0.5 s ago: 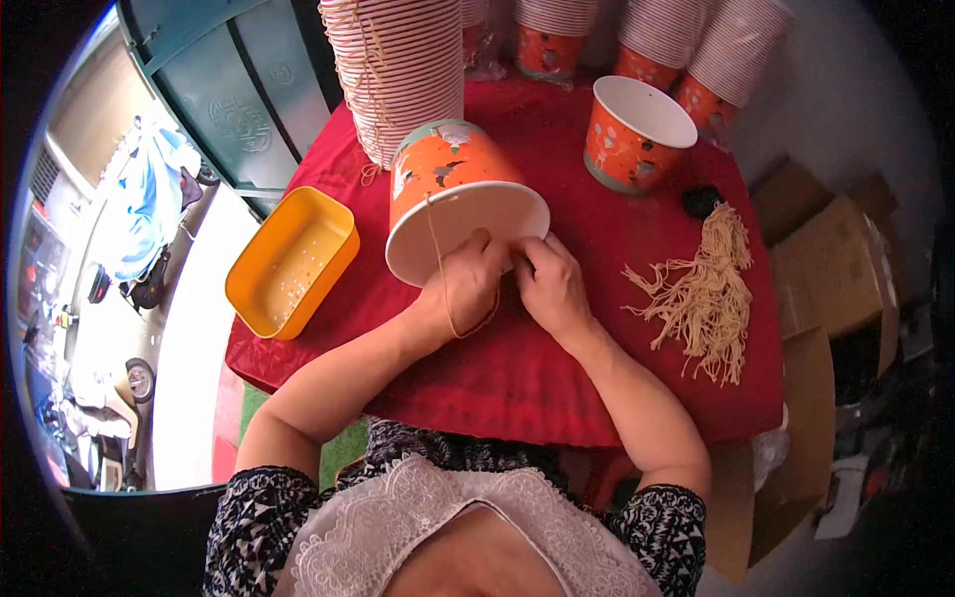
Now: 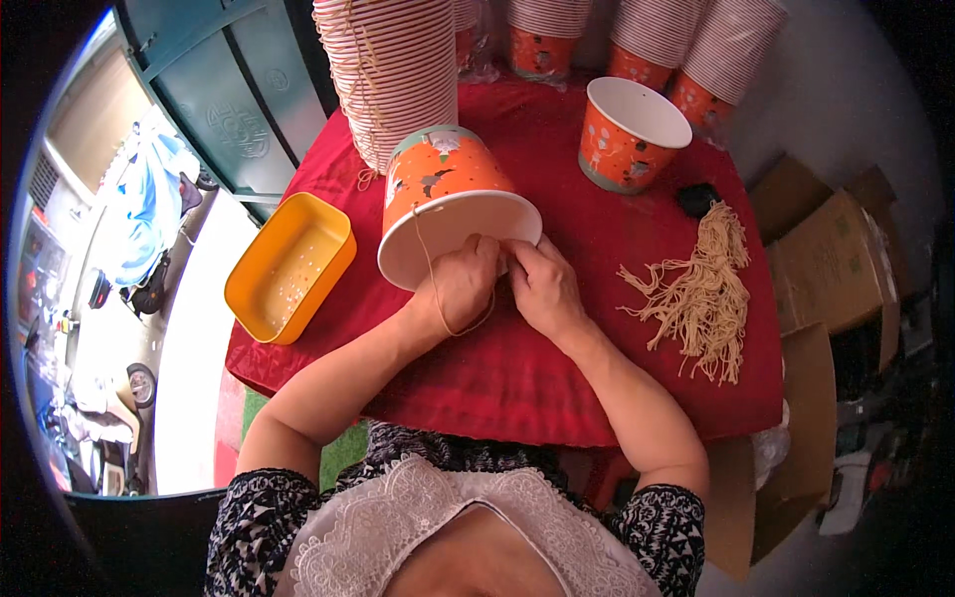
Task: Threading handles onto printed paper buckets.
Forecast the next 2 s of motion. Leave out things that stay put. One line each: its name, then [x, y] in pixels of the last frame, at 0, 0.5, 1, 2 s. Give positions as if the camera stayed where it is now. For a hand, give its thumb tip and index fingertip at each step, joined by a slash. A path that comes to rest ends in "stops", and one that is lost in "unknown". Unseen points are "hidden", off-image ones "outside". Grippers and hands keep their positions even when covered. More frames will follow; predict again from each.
right hand: [519, 262]/[509, 242] [517, 267]/[507, 248] [512, 278]/[516, 272] [519, 283]/[514, 274]

